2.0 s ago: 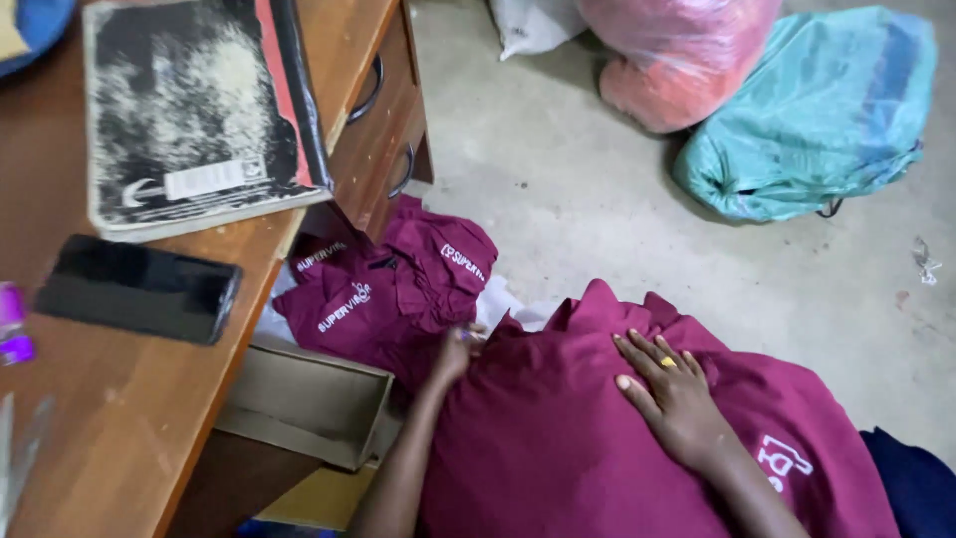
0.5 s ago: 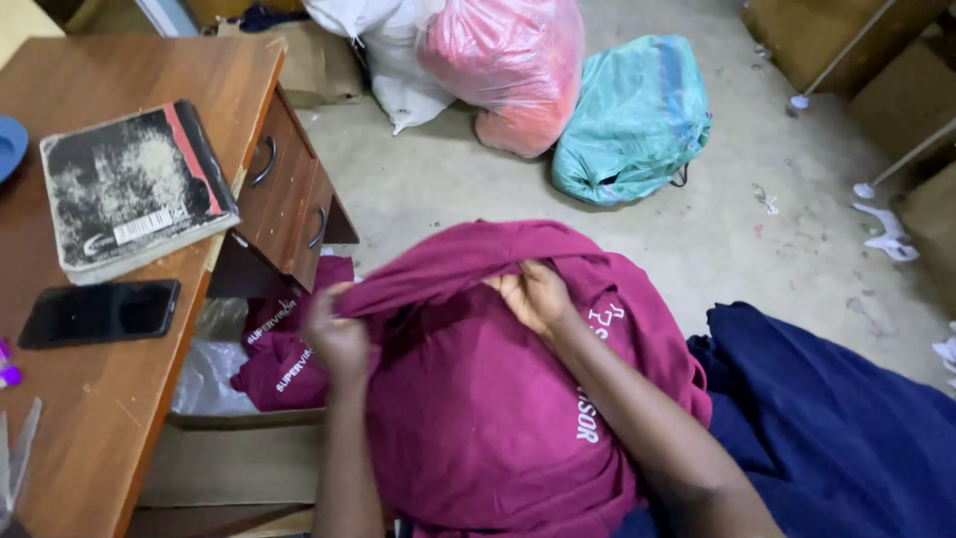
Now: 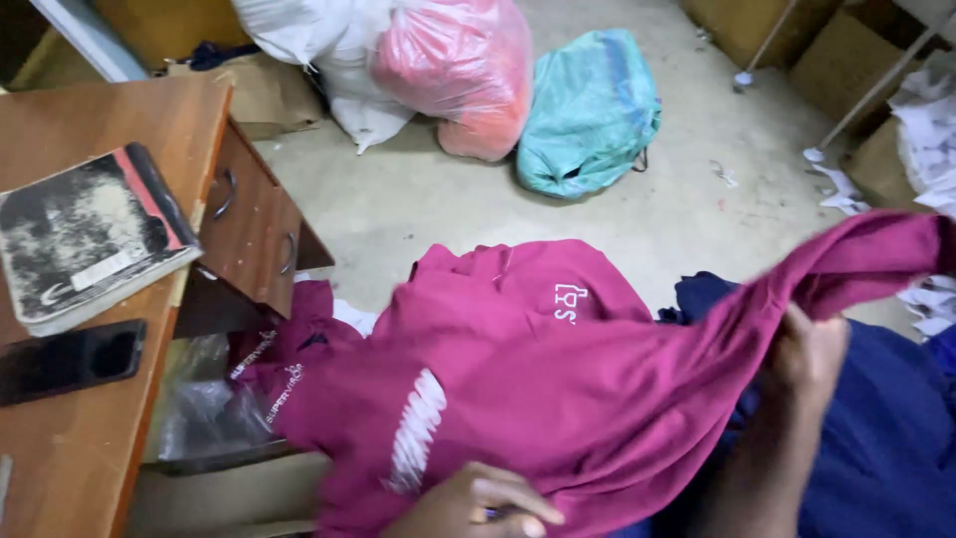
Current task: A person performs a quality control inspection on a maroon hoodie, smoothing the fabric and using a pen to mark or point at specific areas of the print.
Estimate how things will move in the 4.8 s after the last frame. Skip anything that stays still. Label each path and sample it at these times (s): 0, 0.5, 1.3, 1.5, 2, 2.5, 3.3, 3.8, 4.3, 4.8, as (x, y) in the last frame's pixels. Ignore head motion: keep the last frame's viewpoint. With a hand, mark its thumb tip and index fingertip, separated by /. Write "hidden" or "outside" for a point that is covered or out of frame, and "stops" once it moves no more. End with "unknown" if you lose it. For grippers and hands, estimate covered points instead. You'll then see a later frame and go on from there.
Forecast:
maroon hoodie with white SUPERVISOR print: (538, 411) (491, 423) (526, 344) (563, 369) (547, 384) (528, 393) (502, 385) (513, 371) stops
purple-handled pen-like thread snips: hidden (350, 447) (433, 458) (459, 462) (535, 472) (542, 457) (551, 437) (518, 374) (506, 353) (510, 355)
left hand: (545, 530)/(558, 519) (380, 441)/(381, 425) (415, 293)/(476, 223) (540, 323)/(561, 298) (523, 450)/(574, 431) (420, 433)/(439, 429) (547, 448)/(555, 432) (512, 392)/(518, 346) (509, 366)/(503, 338) (511, 367)/(505, 337)
right hand: (770, 296)/(783, 306) (492, 383)/(508, 334) (592, 491)/(580, 463) (533, 504)/outside (618, 343)/(616, 356) (578, 328)/(619, 337) (516, 354)/(515, 361) (542, 333)/(536, 334) stops

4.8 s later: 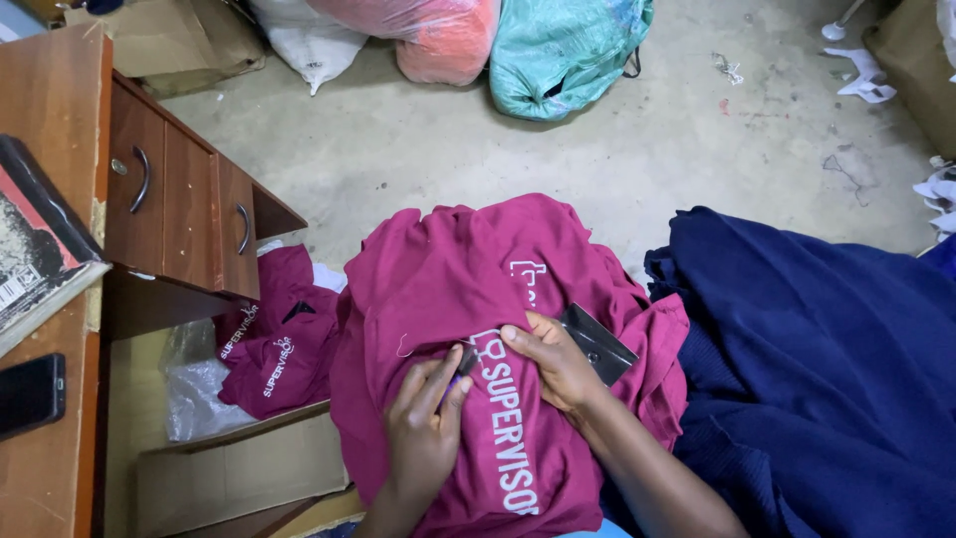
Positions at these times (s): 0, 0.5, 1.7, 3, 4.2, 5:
purple-handled pen-like thread snips: (462, 369) (463, 391) (468, 379) (494, 394) (498, 378) (471, 390)
left hand: (465, 383)/(455, 349) (464, 405)/(456, 370) (464, 396)/(463, 365) (508, 395)/(492, 361) (504, 388)/(491, 359) (483, 389)/(471, 353)
right hand: (505, 335)/(495, 333) (508, 325)/(496, 334) (509, 330)/(494, 337) (521, 335)/(533, 350) (520, 340)/(533, 351) (511, 359)/(497, 368)

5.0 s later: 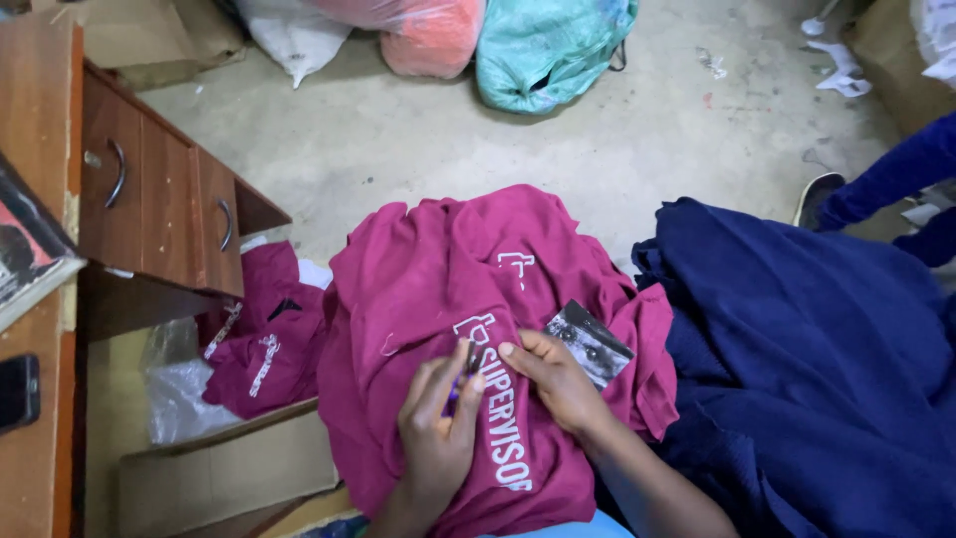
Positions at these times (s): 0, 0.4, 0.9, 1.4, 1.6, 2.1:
purple-handled pen-like thread snips: (463, 380) (468, 400) (460, 404) (463, 402) (474, 384) (471, 382)
left hand: (476, 379)/(463, 343) (472, 408)/(467, 373) (470, 406)/(464, 371) (473, 403)/(468, 367) (471, 399)/(472, 369) (469, 396)/(467, 366)

